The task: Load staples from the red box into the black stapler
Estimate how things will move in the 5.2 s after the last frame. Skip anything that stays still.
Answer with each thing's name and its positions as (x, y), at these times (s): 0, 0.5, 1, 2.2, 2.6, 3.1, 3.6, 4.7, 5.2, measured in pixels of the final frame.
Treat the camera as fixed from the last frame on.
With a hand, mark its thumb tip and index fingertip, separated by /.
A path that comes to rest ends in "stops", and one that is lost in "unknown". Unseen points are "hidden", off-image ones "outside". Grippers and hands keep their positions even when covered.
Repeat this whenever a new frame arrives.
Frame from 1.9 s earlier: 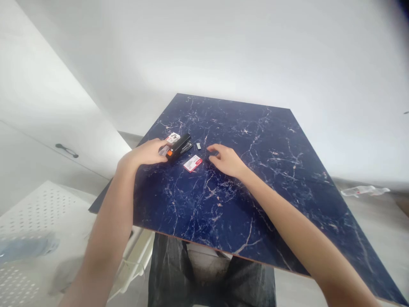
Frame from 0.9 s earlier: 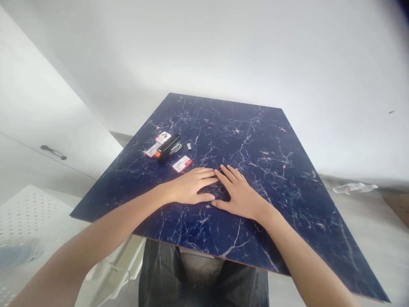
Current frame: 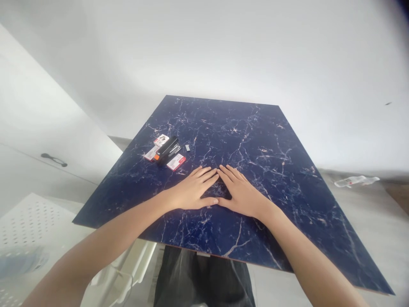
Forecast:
black stapler: (167, 151) (167, 151) (167, 151) (194, 170) (194, 171) (204, 177) (206, 177) (210, 178) (210, 178)
red and white staple box: (176, 162) (176, 162) hidden (194, 186) (202, 193) stops
small white box with picture: (161, 140) (161, 140) (161, 140) (198, 160) (199, 162) (211, 166) stops
silver staple strip: (187, 148) (187, 148) (187, 148) (187, 148) (208, 159) hidden hidden (237, 172) (225, 179)
left hand: (219, 202)/(222, 175) (219, 202)/(221, 176) (192, 159)/(197, 152) (194, 178)/(204, 165) (190, 180)/(199, 167) (200, 185)/(205, 169) (189, 180)/(191, 176) (202, 171)/(205, 171) (214, 181)/(219, 178)
right hand: (215, 199)/(216, 169) (214, 199)/(216, 170) (213, 200)/(214, 173) (209, 153)/(198, 149) (213, 160)/(208, 163) (218, 182)/(220, 180) (234, 180)/(231, 178) (241, 174)/(238, 172) (231, 180)/(227, 180)

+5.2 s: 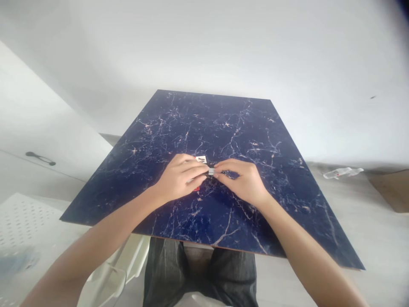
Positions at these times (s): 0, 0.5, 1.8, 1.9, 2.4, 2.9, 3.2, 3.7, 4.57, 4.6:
black stapler: (199, 171) (199, 171) (199, 171) (199, 171) (194, 169) (205, 164) (217, 164) (215, 172) stops
red and white staple box: (195, 188) (195, 188) (195, 188) (195, 188) (195, 188) (195, 188) (194, 191) (203, 184) (202, 190) (202, 190)
red and white staple box: (181, 162) (181, 162) (181, 162) (181, 162) (181, 162) (181, 162) (181, 162) (181, 162) (202, 180) (201, 180)
left hand: (202, 174)/(207, 170) (184, 156)/(189, 155) (186, 158)/(190, 158) (186, 159)/(190, 158) (185, 176)/(191, 168) (200, 178)/(203, 163) (196, 199)/(208, 183) (203, 194)/(212, 172) (200, 198)/(208, 175) (199, 197)/(208, 173)
right hand: (218, 172)/(214, 172) (219, 175)/(219, 176) (218, 175)/(217, 174) (219, 175)/(217, 175) (225, 178)/(221, 175) (210, 180)/(213, 165) (214, 173)/(217, 158) (211, 178)/(214, 160) stops

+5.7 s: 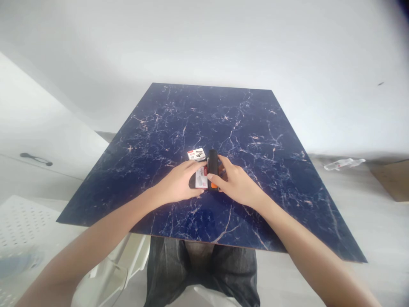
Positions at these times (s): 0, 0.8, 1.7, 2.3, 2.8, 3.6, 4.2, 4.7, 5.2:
black stapler: (213, 169) (214, 170) (217, 165) (279, 144) (311, 141) (307, 146) stops
red and white staple box: (201, 184) (202, 187) (204, 185) (266, 161) (295, 159) (291, 161) stops
red and white staple box: (201, 176) (202, 178) (204, 175) (265, 153) (294, 151) (290, 153) stops
small white box with picture: (196, 154) (202, 160) (205, 158) (265, 140) (291, 139) (284, 139) stops
left hand: (203, 190)/(211, 163) (189, 170)/(205, 159) (201, 192)/(209, 158) (261, 168)/(265, 139) (289, 166)/(285, 134) (211, 182)/(211, 158) (210, 176)/(210, 157) (209, 177)/(210, 158) unknown
right hand: (212, 175)/(212, 157) (211, 175)/(212, 157) (214, 178)/(213, 157) (272, 151)/(275, 142) (306, 139)/(317, 131) (204, 188)/(203, 158) (205, 184)/(203, 158) unknown

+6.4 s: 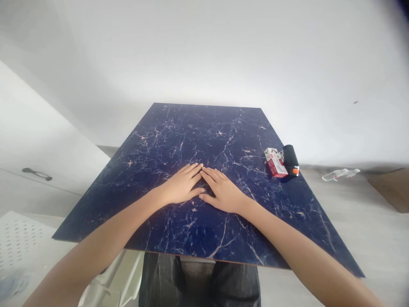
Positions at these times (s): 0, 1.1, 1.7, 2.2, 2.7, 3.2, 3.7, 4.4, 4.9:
black stapler: (291, 161) (224, 153) (137, 163) (147, 162) (153, 160) (152, 160) (157, 155) stops
red and white staple box: (278, 175) (216, 167) (135, 172) (139, 167) stops
red and white staple box: (276, 167) (214, 160) (129, 166) (131, 164) (131, 164) (131, 164) (131, 164) (131, 164) (144, 162)
small white box with picture: (271, 154) (216, 148) (140, 151) (149, 150) stops
silver staple strip: hidden hidden hidden hidden hidden (173, 146) (176, 146) (171, 158) (171, 158)
left hand: (205, 189)/(206, 172) (183, 158)/(187, 158) (140, 160)/(143, 149) (142, 175)/(150, 153) unknown
right hand: (200, 196)/(198, 172) (221, 155)/(229, 151) (159, 154)/(156, 147) (164, 160)/(158, 158) (176, 151)/(167, 153) (177, 146)/(174, 145) (176, 150)/(174, 144) (177, 153)/(171, 144) (179, 162)/(172, 153)

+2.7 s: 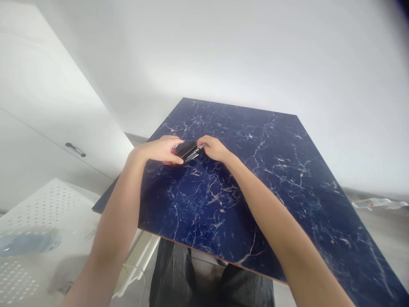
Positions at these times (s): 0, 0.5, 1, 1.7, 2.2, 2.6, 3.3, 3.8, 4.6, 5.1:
black stapler: (187, 152) (189, 152) (193, 147) stops
red and white staple box: (169, 153) (169, 153) (169, 153) (169, 153) (183, 153) (195, 153) (195, 161) (194, 160) stops
silver staple strip: hidden (205, 142) (206, 141) (199, 153) stops
right hand: (207, 146)/(197, 148) (209, 142)/(205, 140) (207, 145)/(204, 139) (207, 149)/(202, 139) (209, 158)/(203, 149) (215, 172)/(208, 162) (237, 185)/(229, 175) (241, 185)/(232, 173) (236, 204)/(235, 176) (236, 204)/(236, 174)

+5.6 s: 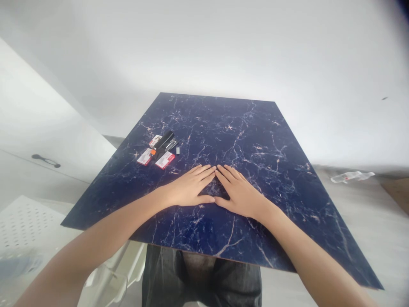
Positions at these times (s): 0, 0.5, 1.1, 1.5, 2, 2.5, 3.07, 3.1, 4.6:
black stapler: (163, 145) (163, 145) (163, 145) (164, 142) (173, 149) (210, 182) (210, 181) (210, 180) (209, 175)
red and white staple box: (146, 157) (146, 157) (146, 157) hidden hidden hidden (183, 180) stops
red and white staple box: (165, 159) (165, 159) (165, 159) (165, 159) (174, 167) (201, 204) stops
small white box with picture: (155, 141) (155, 141) (155, 141) (163, 146) (178, 155) (206, 173) stops
silver staple strip: (178, 150) (178, 150) (178, 150) (178, 150) (184, 155) (218, 196) (218, 196) (218, 196) (229, 176)
right hand: (213, 198)/(213, 170) (213, 198)/(213, 170) (213, 198)/(213, 171) (214, 194)/(213, 173) (214, 193)/(213, 173) (224, 183)/(216, 174) (233, 182)/(226, 173) (235, 180)/(228, 172) (236, 176)/(232, 179)

